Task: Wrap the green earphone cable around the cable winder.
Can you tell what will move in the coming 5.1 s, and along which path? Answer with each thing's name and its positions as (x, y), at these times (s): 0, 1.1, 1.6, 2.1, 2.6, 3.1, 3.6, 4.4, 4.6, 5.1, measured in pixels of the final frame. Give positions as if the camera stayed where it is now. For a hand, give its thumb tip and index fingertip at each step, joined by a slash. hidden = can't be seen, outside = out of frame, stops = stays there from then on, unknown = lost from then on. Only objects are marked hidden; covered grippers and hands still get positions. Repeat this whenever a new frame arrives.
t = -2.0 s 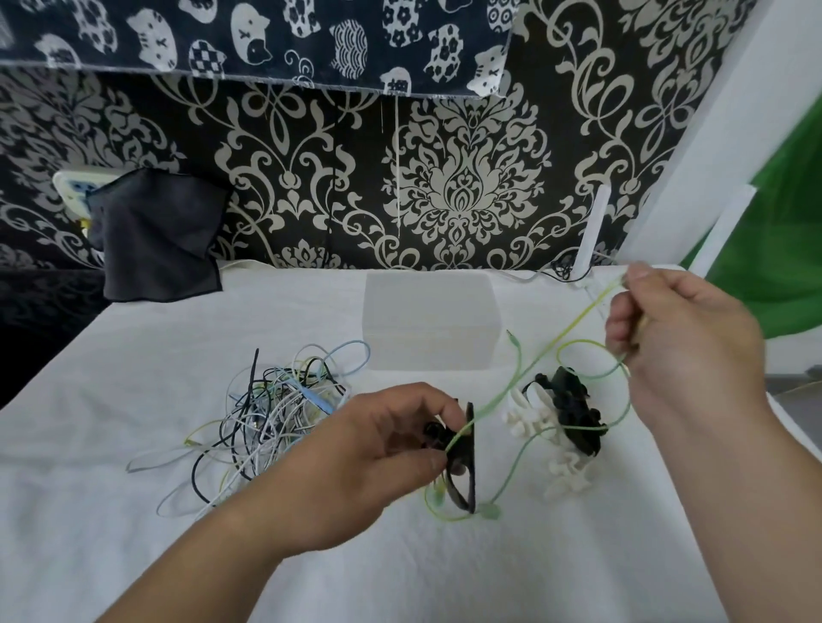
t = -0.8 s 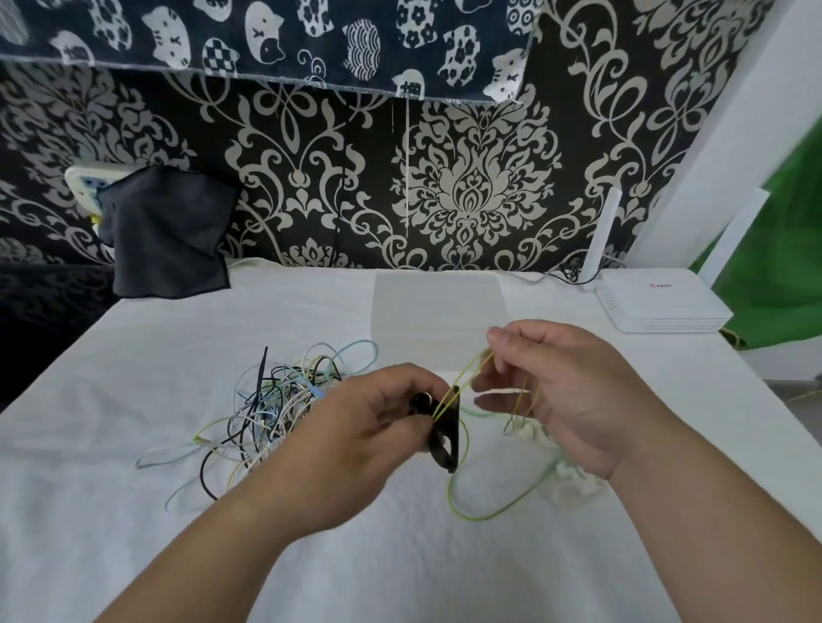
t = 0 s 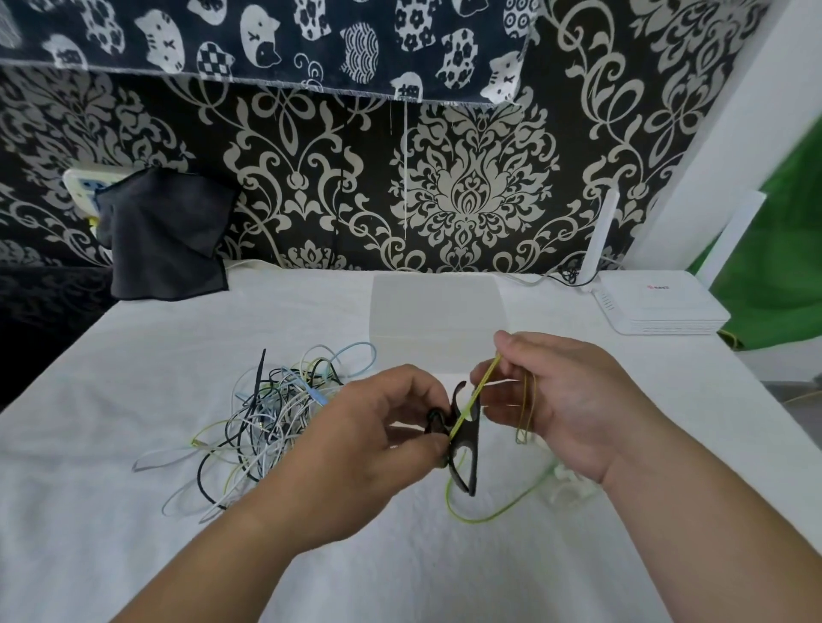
black cable winder: (460, 434) (395, 363) (448, 427) (401, 365) (427, 389) (445, 399) (348, 324) (385, 344) (387, 344) (399, 368)
green earphone cable: (473, 405) (429, 407) (462, 427) (417, 396) (453, 402) (455, 407) (435, 343) (402, 449) (397, 416) (419, 393)
left hand: (448, 442)/(454, 429) (382, 374)/(381, 353) (432, 432)/(441, 410) (398, 379)/(391, 356) (415, 403)/(428, 383) (435, 420)/(439, 392) (340, 338)/(348, 321) (394, 370)/(378, 348) (388, 367)/(379, 346) (398, 386)/(395, 367)
right hand: (490, 338)/(507, 369) (431, 412)/(437, 456) (464, 355)/(476, 375) (416, 420)/(408, 456) (450, 400)/(457, 422) (470, 361)/(468, 385) (514, 357)/(520, 362) (443, 421)/(423, 376) (395, 454)/(378, 433) (418, 418)/(425, 456)

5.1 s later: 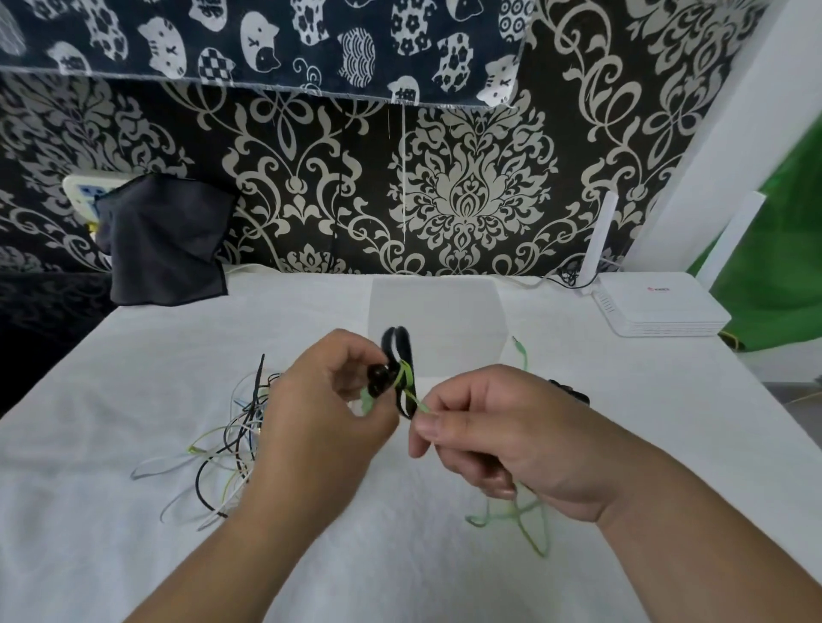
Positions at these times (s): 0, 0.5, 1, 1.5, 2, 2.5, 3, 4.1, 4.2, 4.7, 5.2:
black cable winder: (397, 372) (452, 416) (380, 356) (423, 413) (457, 435) (381, 362) (396, 374) (421, 392) (426, 400) (456, 431) (396, 359)
green earphone cable: (416, 398) (473, 417) (407, 394) (439, 422) (471, 425) (393, 388) (410, 402) (435, 407) (436, 407) (463, 431) (402, 368)
left hand: (396, 391)/(393, 372) (449, 438)/(444, 408) (386, 370)/(367, 351) (411, 426)/(425, 411) (443, 452)/(450, 428) (374, 379)/(369, 358) (392, 391)/(391, 370) (405, 404)/(408, 382) (413, 412)/(417, 391) (441, 446)/(446, 415) (393, 385)/(389, 357)
right hand: (415, 424)/(422, 462) (470, 362)/(470, 389) (424, 438)/(407, 460) (451, 411)/(460, 427) (480, 356)/(478, 367) (408, 424)/(398, 452) (428, 453)/(425, 472) (473, 393)/(469, 423) (459, 405)/(462, 425) (470, 363)/(479, 385) (435, 390)/(425, 424)

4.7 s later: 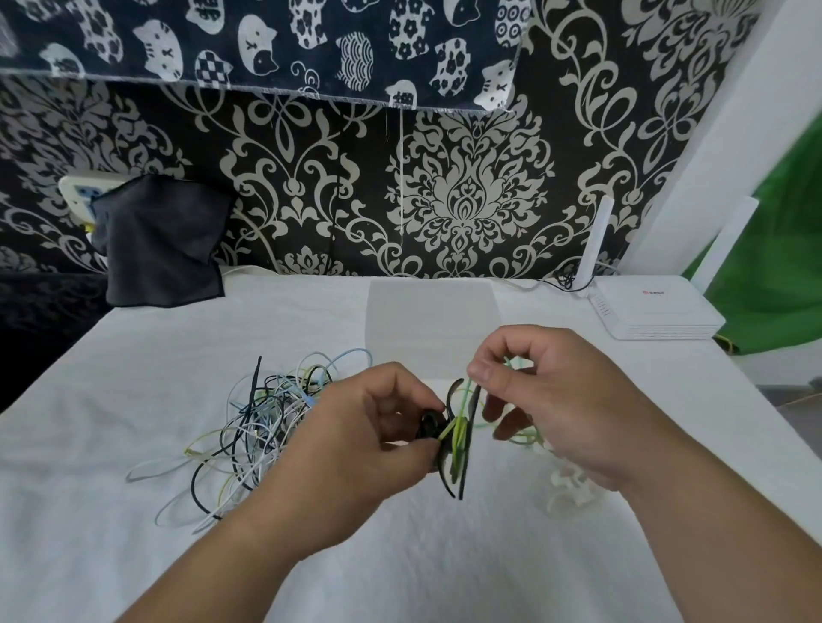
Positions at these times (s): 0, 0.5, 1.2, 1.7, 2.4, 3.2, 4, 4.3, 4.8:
black cable winder: (453, 434) (394, 362) (316, 326) (381, 350) (399, 375) (437, 428) (433, 418) (458, 428) (395, 370)
green earphone cable: (460, 434) (399, 371) (349, 338) (390, 369) (408, 389) (448, 428) (440, 423) (464, 432) (400, 374)
left hand: (438, 449)/(443, 418) (391, 388)/(386, 360) (310, 339)/(307, 327) (381, 373)/(369, 352) (395, 392)/(393, 374) (424, 434)/(433, 409) (425, 428)/(421, 412) (449, 447)/(445, 413) (404, 386)/(380, 362)
right hand: (468, 366)/(476, 388) (432, 393)/(422, 427) (541, 333)/(554, 377) (473, 365)/(450, 345) (436, 432)/(448, 474) (471, 371)/(474, 402) (442, 391)/(442, 414) (469, 349)/(466, 377) (426, 412)/(419, 455)

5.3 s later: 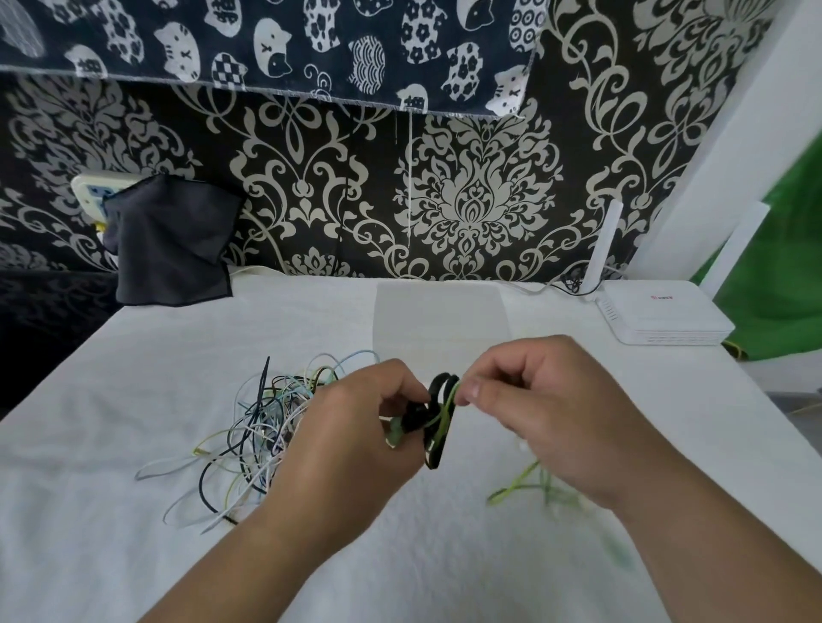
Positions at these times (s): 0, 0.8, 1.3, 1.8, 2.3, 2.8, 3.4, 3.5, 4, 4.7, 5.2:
black cable winder: (435, 419) (370, 342) (315, 321) (278, 317) (274, 315) (353, 322) (206, 307) (208, 305) (346, 330) (401, 365) (430, 396)
green earphone cable: (443, 419) (375, 346) (322, 327) (283, 321) (279, 319) (355, 326) (214, 308) (216, 306) (349, 333) (409, 370) (436, 409)
left hand: (426, 423)/(434, 413) (379, 364)/(355, 343) (313, 335)/(297, 321) (278, 331)/(256, 320) (277, 327)/(251, 317) (348, 336)/(339, 326) (215, 319)/(212, 326) (215, 318)/(212, 326) (359, 341)/(328, 326) (399, 381)/(392, 362) (431, 427)/(432, 406)
right hand: (461, 387)/(463, 412) (443, 470)/(426, 453) (500, 387)/(485, 413) (567, 379)/(551, 395) (602, 378)/(602, 419) (456, 465)/(412, 401) (476, 399)/(480, 416) (501, 387)/(498, 405) (569, 351)/(551, 339) (423, 410)/(414, 446) (446, 422)/(430, 451)

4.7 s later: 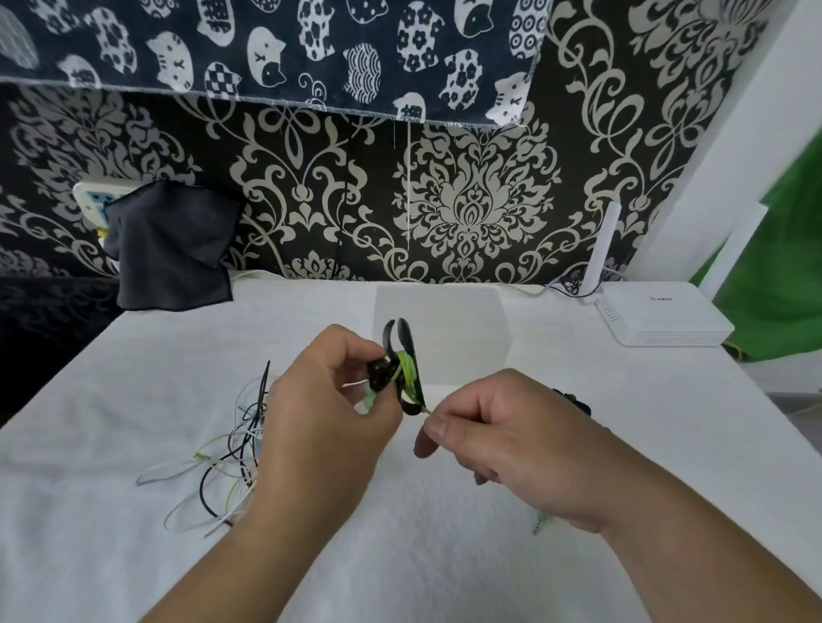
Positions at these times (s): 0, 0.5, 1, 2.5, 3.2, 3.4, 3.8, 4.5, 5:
black cable winder: (399, 369) (429, 399) (473, 428) (449, 405) (409, 383) (418, 390) (460, 438) (389, 375) (414, 404)
green earphone cable: (407, 374) (434, 412) (478, 429) (454, 405) (413, 385) (424, 393) (467, 438) (393, 379) (420, 407)
left hand: (398, 384)/(391, 365) (430, 430)/(431, 409) (465, 449)/(465, 411) (449, 429)/(436, 397) (396, 395)/(394, 375) (407, 402)/(408, 382) (445, 446)/(446, 429) (397, 389)/(376, 369) (404, 418)/(410, 396)
right hand: (421, 413)/(413, 449) (444, 426)/(429, 454) (501, 348)/(489, 374) (464, 382)/(461, 411) (447, 421)/(445, 458) (446, 426)/(444, 462) (479, 376)/(490, 401) (421, 436)/(403, 465) (433, 422)/(437, 458)

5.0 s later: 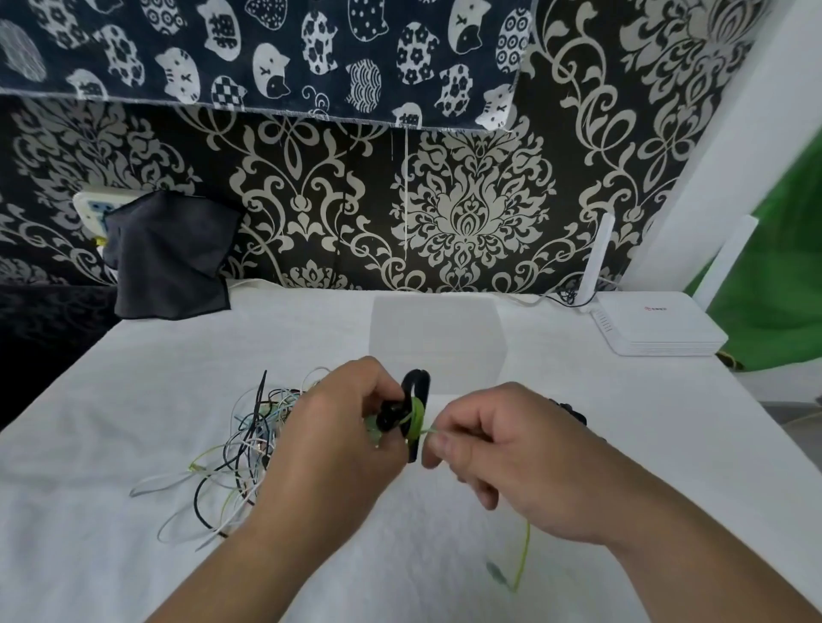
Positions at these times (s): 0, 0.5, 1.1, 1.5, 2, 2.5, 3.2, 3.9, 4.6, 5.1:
black cable winder: (410, 415) (447, 448) (403, 392) (409, 410) (406, 407) (434, 431) (441, 443) (437, 392) (438, 411) (457, 473)
green earphone cable: (415, 417) (452, 449) (406, 392) (414, 413) (411, 408) (440, 434) (447, 448) (448, 401) (452, 422) (474, 470)
left hand: (399, 428)/(406, 407) (425, 452)/(439, 436) (396, 407)/(387, 386) (400, 418)/(404, 395) (410, 420)/(401, 393) (417, 444)/(428, 423) (420, 450)/(445, 423) (454, 414)/(429, 399) (440, 440)/(441, 413) (446, 482)/(465, 448)
right hand: (428, 433)/(432, 469) (479, 368)/(485, 403) (426, 438)/(424, 490) (443, 419)/(441, 456) (464, 387)/(465, 429) (449, 389)/(448, 425) (459, 387)/(471, 424) (449, 382)/(458, 409) (467, 375)/(472, 412) (463, 416)/(492, 462)

